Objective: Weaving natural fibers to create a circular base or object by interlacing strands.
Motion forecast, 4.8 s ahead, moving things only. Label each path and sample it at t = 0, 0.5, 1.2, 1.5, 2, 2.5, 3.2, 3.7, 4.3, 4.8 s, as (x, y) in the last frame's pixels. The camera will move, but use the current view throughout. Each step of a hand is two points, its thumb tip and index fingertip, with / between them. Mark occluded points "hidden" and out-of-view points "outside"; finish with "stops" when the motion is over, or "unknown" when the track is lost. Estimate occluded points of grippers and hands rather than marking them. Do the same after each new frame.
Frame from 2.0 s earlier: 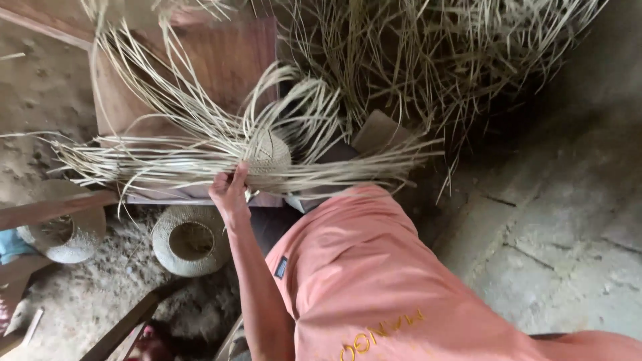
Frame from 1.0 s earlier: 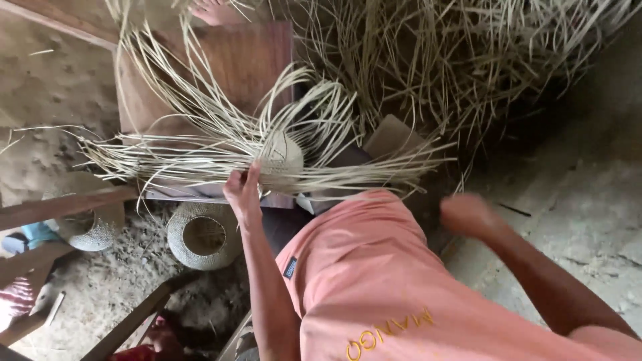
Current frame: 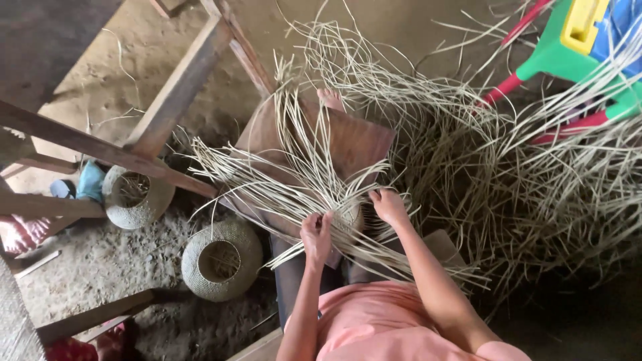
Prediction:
left hand: (330, 212)/(325, 225) (325, 211)/(318, 220) (314, 208)/(310, 220) (315, 206)/(311, 218) (316, 204)/(312, 215) (320, 198)/(317, 211) stops
right hand: (367, 193)/(377, 198) (360, 194)/(367, 199) (354, 189)/(360, 193) (355, 186)/(362, 190) (359, 185)/(366, 188) (358, 179)/(367, 181) (363, 180)/(370, 184) stops

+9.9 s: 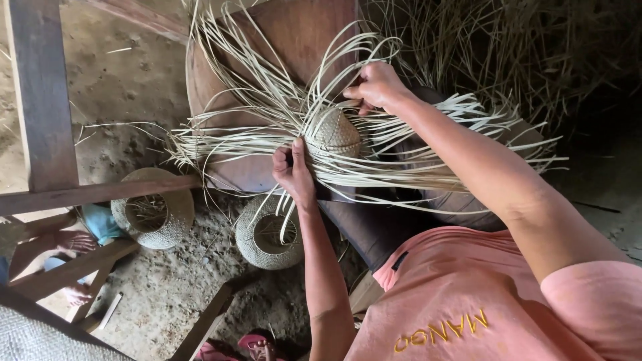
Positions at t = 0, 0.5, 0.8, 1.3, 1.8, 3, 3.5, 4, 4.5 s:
partly woven straw base with long loose strands: (332, 132) (333, 132) (332, 136) (331, 133) (330, 132) (348, 138) (343, 125) (309, 121) (331, 134)
left hand: (298, 141)/(300, 156) (298, 141)/(301, 157) (297, 143)/(301, 158) (298, 143)/(301, 158) (297, 142)/(300, 156) (318, 135)/(314, 145) (321, 112)/(321, 142) (277, 116)/(295, 138) (295, 138)/(300, 160)
right hand: (348, 92)/(356, 89) (349, 93)/(360, 87) (349, 96)/(358, 91) (350, 95)/(359, 92) (349, 94)/(353, 93) (359, 91)/(367, 88) (350, 108)/(360, 65) (374, 107)/(354, 76) (579, 139)/(586, 97)

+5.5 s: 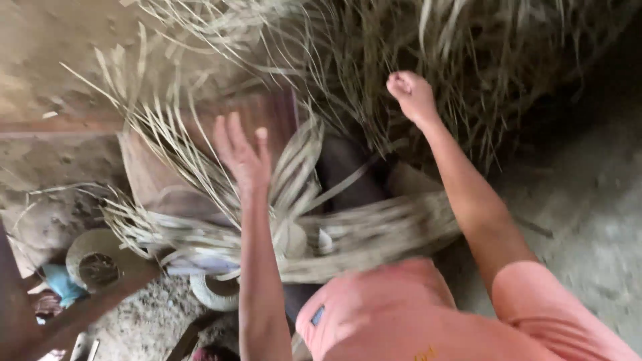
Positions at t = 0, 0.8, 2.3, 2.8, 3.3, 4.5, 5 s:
long pale fiber strip: hidden hidden (383, 16) (420, 19) (474, 25) (284, 252) (272, 233)
left hand: (260, 132)/(234, 116) (261, 111)/(237, 94) (258, 107)/(240, 93) (408, 188)/(411, 188) (405, 87)/(408, 82) (270, 251)/(276, 244) (277, 274)/(276, 273)
right hand: (386, 86)/(389, 79) (335, 132)/(337, 132) outside unknown

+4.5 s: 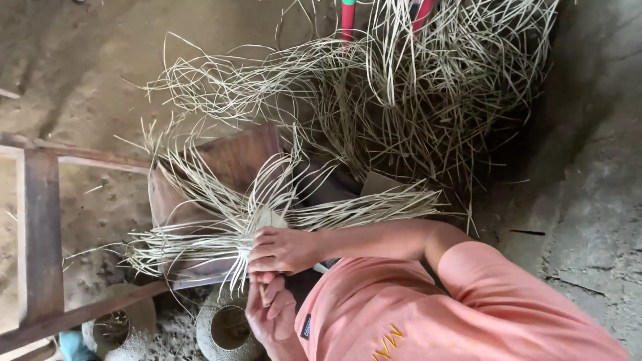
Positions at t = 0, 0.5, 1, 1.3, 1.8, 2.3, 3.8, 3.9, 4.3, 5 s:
long pale fiber strip: (263, 279) (251, 259) (318, 175) (378, 165) (252, 245) (269, 272) (279, 271) (277, 269) (285, 250) (288, 219)
left hand: (252, 281)/(256, 272) (250, 289)/(248, 288) outside outside (258, 273)/(264, 274) (271, 282)/(271, 300) (281, 280)/(280, 289) (279, 279)/(278, 288) (280, 287)/(282, 296) (254, 283)/(257, 284)
right hand: (260, 273)/(253, 270) (260, 221)/(242, 231) (355, 140)/(344, 141) (441, 113)/(432, 108) (281, 214)/(275, 212) (274, 276)/(276, 273) (303, 263)/(287, 270) (303, 267)/(289, 269) (297, 207)/(286, 223) (327, 168)/(323, 167)

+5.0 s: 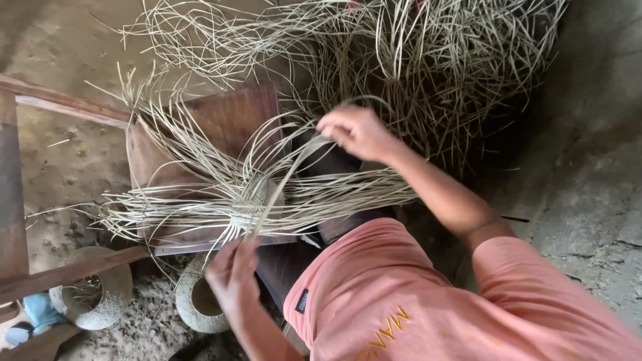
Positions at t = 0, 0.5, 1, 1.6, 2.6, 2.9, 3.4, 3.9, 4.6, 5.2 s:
long pale fiber strip: (283, 180) (276, 213) (269, 221) (281, 220) (259, 228) (256, 224) (313, 133) (256, 215) (267, 238) (268, 240)
left hand: (241, 244)/(244, 246) (269, 219)/(278, 221) (262, 227)/(276, 227) (283, 225)/(287, 229) (257, 230)/(269, 237) (256, 229)/(267, 236) (150, 323)/(143, 282) (255, 236)/(260, 241) (258, 236)/(265, 249) (257, 244)/(262, 256)
right hand: (328, 131)/(324, 130) (281, 213)/(272, 208) (271, 219)/(264, 214) (287, 214)/(285, 217) (260, 223)/(255, 219) (259, 222)/(256, 219) (360, 86)/(355, 91) (287, 184)/(286, 188) (279, 240)/(282, 243) (280, 236)/(288, 240)

